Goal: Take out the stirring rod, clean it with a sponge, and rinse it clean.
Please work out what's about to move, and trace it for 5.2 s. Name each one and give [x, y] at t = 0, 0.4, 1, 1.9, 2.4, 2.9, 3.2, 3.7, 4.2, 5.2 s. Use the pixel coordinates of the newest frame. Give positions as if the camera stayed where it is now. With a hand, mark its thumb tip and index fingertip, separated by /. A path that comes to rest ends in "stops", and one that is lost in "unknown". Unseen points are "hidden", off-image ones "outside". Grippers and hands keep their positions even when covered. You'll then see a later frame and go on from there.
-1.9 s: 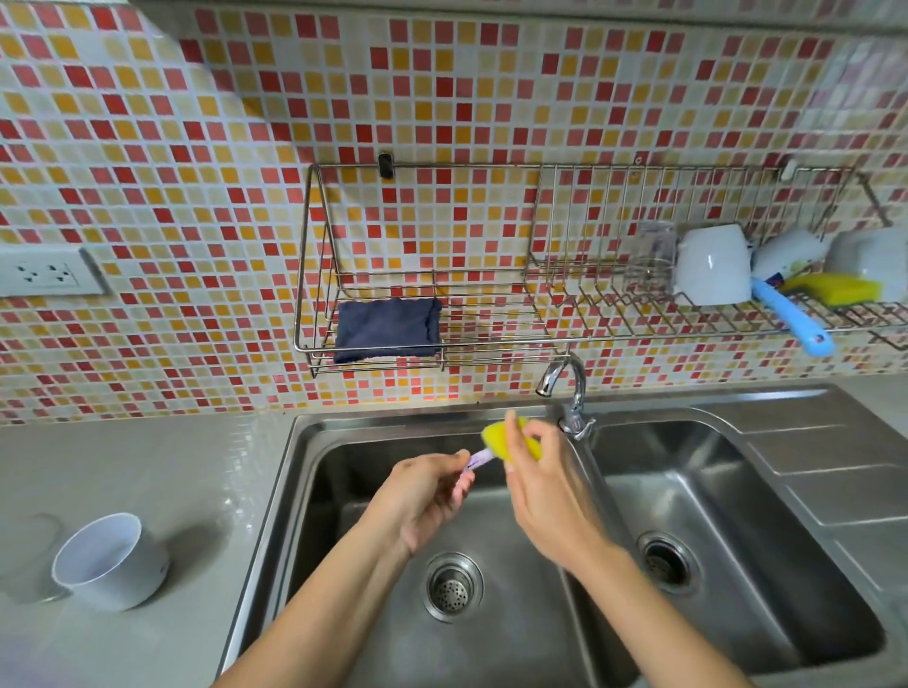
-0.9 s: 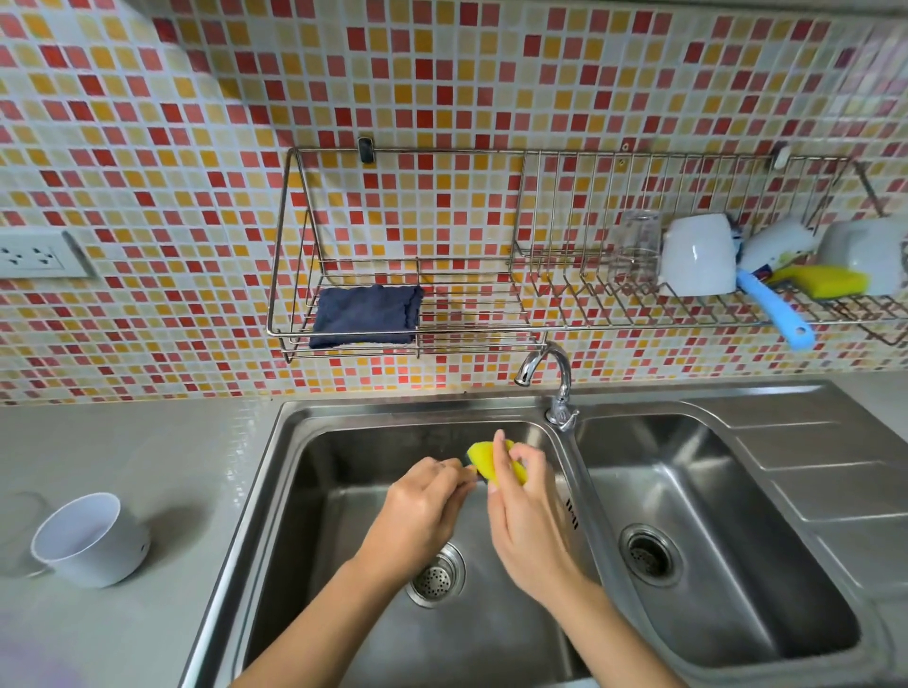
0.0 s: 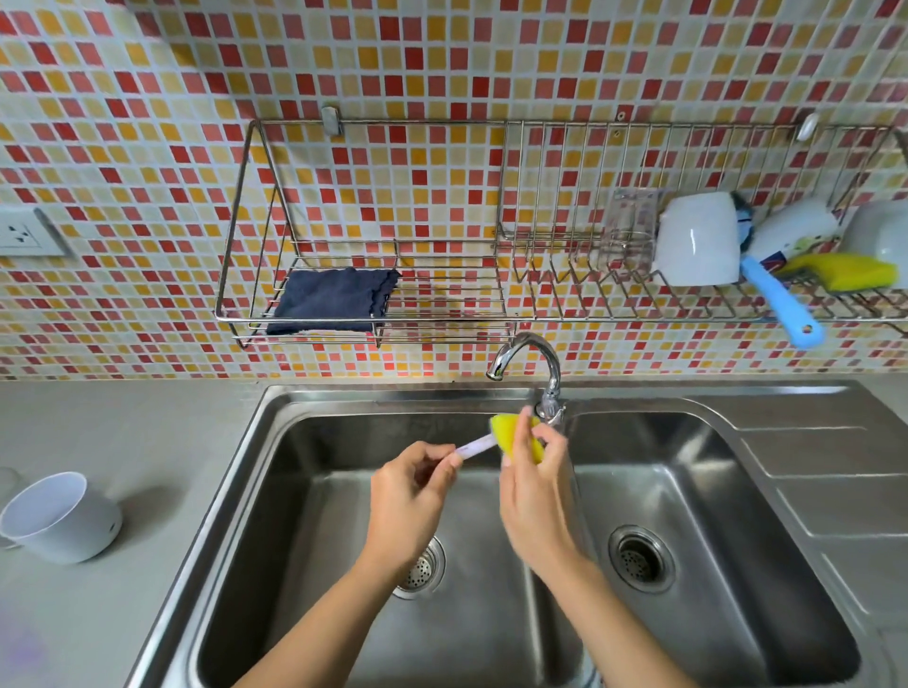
white stirring rod: [472, 448] [438, 443] [423, 437] [496, 411] [496, 419] [488, 411] [479, 418] stops
yellow sponge: [515, 436] [525, 442] [521, 432] [530, 404] [534, 413] [521, 408] [512, 403] [512, 403] [500, 410] [511, 424]
left hand: [455, 457]/[460, 457] [417, 455]/[416, 458] [410, 447]/[409, 452] [478, 410]/[487, 426] [499, 396]/[486, 411] [490, 413]/[491, 412] [480, 411]/[491, 409] [473, 410]/[482, 412] [478, 423]/[480, 417] [475, 418]/[478, 422]
right hand: [508, 456]/[527, 405] [526, 450]/[537, 420] [519, 439]/[530, 411] [511, 431]/[531, 388] [529, 426]/[548, 392] [517, 420]/[534, 382] [510, 414]/[522, 380] [507, 421]/[517, 381] [506, 425]/[517, 382] [503, 434]/[522, 397]

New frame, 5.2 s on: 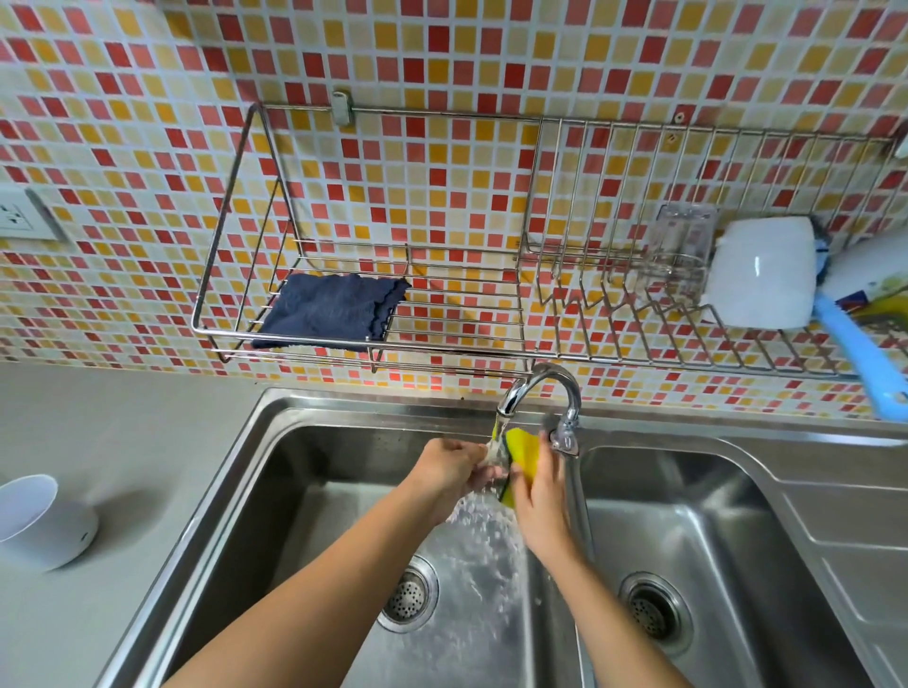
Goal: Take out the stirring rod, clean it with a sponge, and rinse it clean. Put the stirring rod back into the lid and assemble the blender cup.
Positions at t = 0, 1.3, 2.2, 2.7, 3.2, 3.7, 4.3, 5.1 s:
white stirring rod: [491, 457] [425, 478] [367, 468] [323, 479] [256, 470] outside [12, 507] [65, 475]
yellow sponge: [521, 460] [489, 495] [470, 343] [435, 316] [445, 314] stops
white blender lid: [43, 522] [43, 522] [43, 522] [43, 522] [43, 522] [43, 522] [60, 519] [76, 509]
left hand: [480, 453]/[483, 461] [421, 501]/[415, 488] [373, 484]/[364, 459] [334, 496]/[318, 490] [260, 471]/[247, 429] outside [1, 503]/[12, 494] outside
right hand: [511, 470]/[535, 430] [491, 469]/[490, 494] [458, 313]/[454, 279] [420, 307]/[447, 280] [353, 498]/[349, 497] [49, 558]/[121, 490] outside/[68, 488] [12, 550]/[79, 493]

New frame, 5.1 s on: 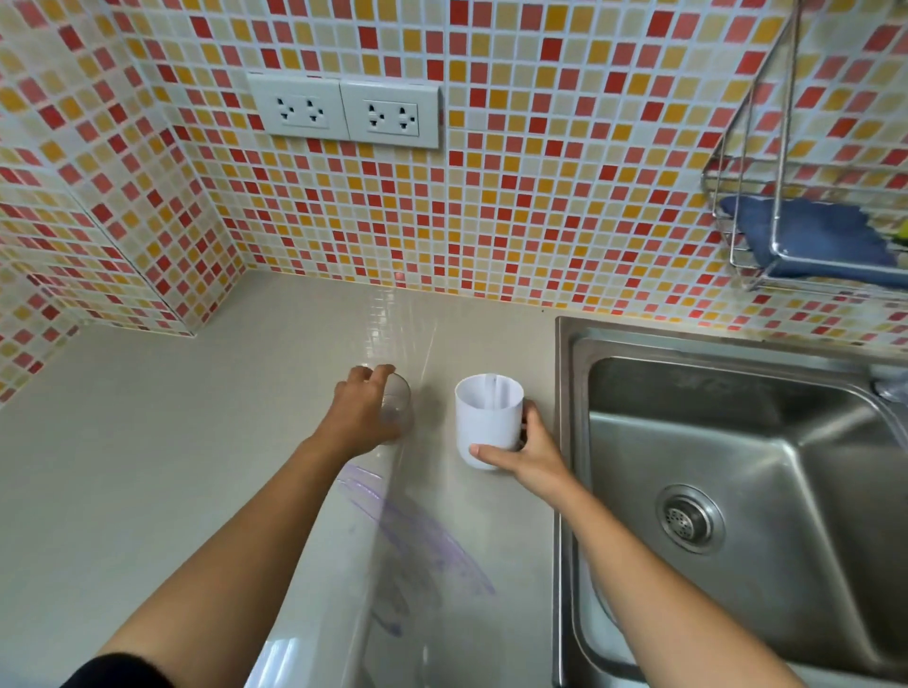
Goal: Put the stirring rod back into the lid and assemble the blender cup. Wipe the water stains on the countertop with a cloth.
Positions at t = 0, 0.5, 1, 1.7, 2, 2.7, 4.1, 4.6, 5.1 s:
white stirring rod: [491, 390] [523, 412] hidden hidden hidden hidden hidden hidden hidden
white blender lid: [488, 421] [568, 423] [505, 417] [494, 421] [490, 433] hidden [490, 436] stops
clear blender cup: [392, 406] [482, 434] [476, 449] [486, 467] [486, 475] hidden [484, 474] stops
dark blue cloth: [812, 240] [812, 240] [812, 240] [812, 240] [812, 240] [812, 240] [889, 124] [317, 390] [320, 460]
left hand: [405, 430]/[390, 365] [495, 468]/[470, 394] [508, 470]/[483, 405] [498, 484]/[484, 410] [425, 452]/[432, 388] [862, 205]/[880, 156] outside/[864, 51] [349, 371]/[342, 353] [358, 469]/[366, 427]
right hand: [472, 455]/[500, 408] [566, 466]/[569, 376] [478, 398]/[512, 366] [493, 452]/[497, 375] [486, 472]/[496, 395] outside [803, 389]/[812, 318] [538, 507]/[546, 460] [529, 506]/[546, 468]

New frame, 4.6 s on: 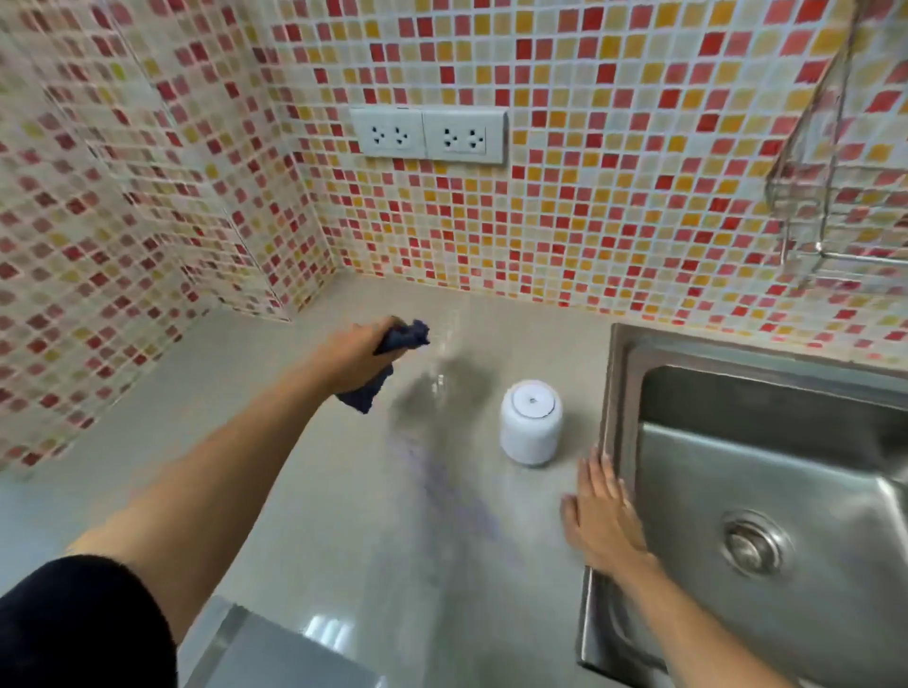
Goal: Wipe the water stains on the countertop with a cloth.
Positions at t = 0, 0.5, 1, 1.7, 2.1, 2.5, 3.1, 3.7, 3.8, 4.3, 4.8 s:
white blender lid: [531, 421] [531, 421] [531, 421] [532, 416] [608, 363] [609, 358] [602, 366] [525, 353] [519, 350] stops
dark blue cloth: [382, 362] [378, 429] [329, 414] [440, 363] [400, 339] [445, 388] [470, 365] [372, 341] [364, 366] [342, 410] [426, 465]
left hand: [408, 348]/[404, 334] [410, 440]/[421, 407] [351, 415]/[355, 400] [458, 380]/[465, 367] [428, 341]/[432, 330] [452, 384]/[466, 378] [485, 368]/[499, 361] [393, 349]/[401, 336] [382, 370]/[389, 357] [356, 433]/[366, 419] [444, 473]/[454, 459]
right hand: [570, 492]/[586, 456] [563, 494]/[586, 464] [563, 496]/[587, 465] [499, 449]/[545, 401] [557, 392]/[620, 353] [561, 391]/[628, 346] [556, 394]/[613, 354] [494, 385]/[537, 343] [490, 382]/[532, 342] [513, 432]/[568, 404] [537, 526]/[579, 497]

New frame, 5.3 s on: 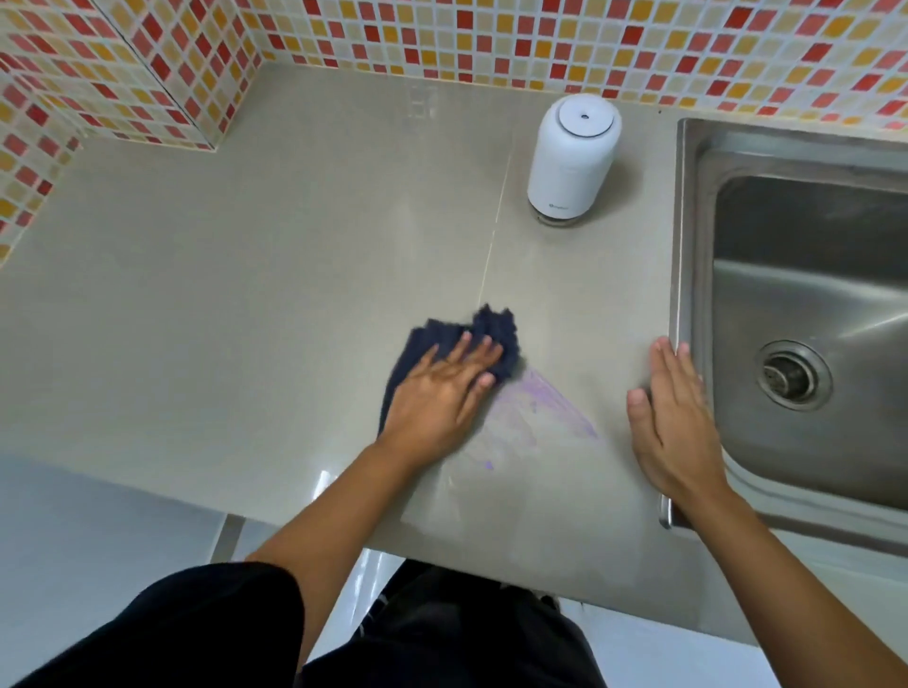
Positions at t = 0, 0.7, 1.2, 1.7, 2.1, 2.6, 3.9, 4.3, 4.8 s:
dark blue cloth: [451, 363] [390, 475] [404, 367] [536, 386] [500, 375] [486, 410] [545, 559] [316, 392] [466, 466]
left hand: [478, 388]/[483, 362] [443, 497]/[417, 426] [441, 367]/[427, 331] [576, 392]/[563, 349] [544, 377]/[534, 335] [536, 432]/[533, 387] [560, 610]/[581, 574] [343, 406]/[350, 365] [469, 508]/[482, 471]
right hand: [632, 389]/[659, 347] [620, 482]/[663, 420] [629, 485]/[666, 417] [629, 487]/[676, 411] [640, 517]/[680, 414] [644, 519]/[680, 413] [660, 469]/[669, 409] [619, 463]/[681, 410] [625, 462]/[677, 409]

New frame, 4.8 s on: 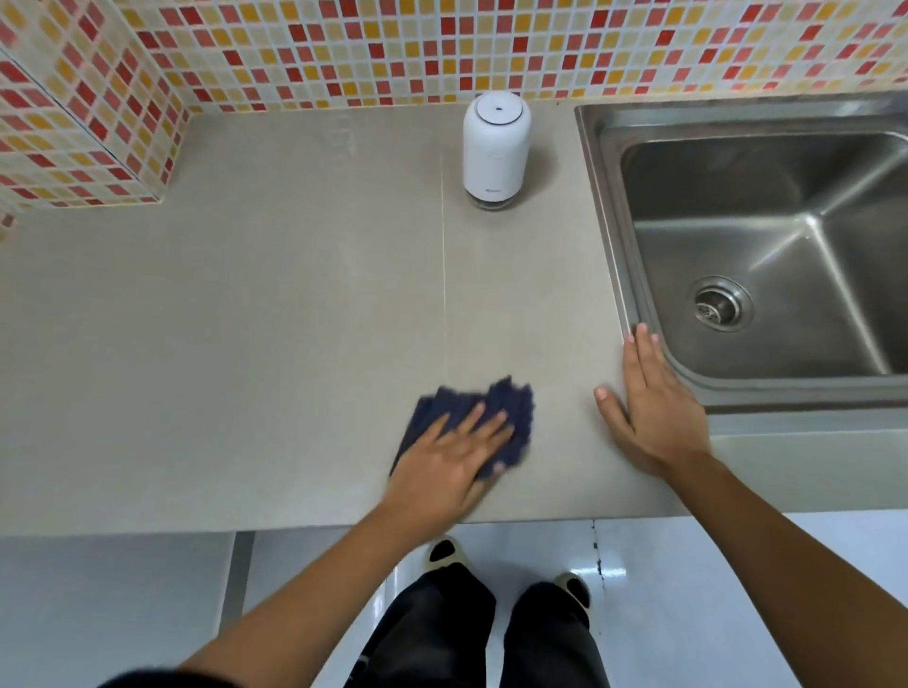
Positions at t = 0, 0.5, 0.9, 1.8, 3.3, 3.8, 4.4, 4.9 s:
dark blue cloth: [467, 427] [503, 366] [441, 288] [433, 469] [885, 262] outside outside outside
left hand: [479, 460]/[483, 430] [536, 387]/[534, 355] [475, 295]/[466, 268] [450, 491]/[442, 462] [873, 179]/[815, 202] outside outside outside
right hand: [602, 388]/[632, 337] [602, 392]/[625, 340] [622, 405]/[628, 345] [627, 407]/[629, 352] outside outside outside outside

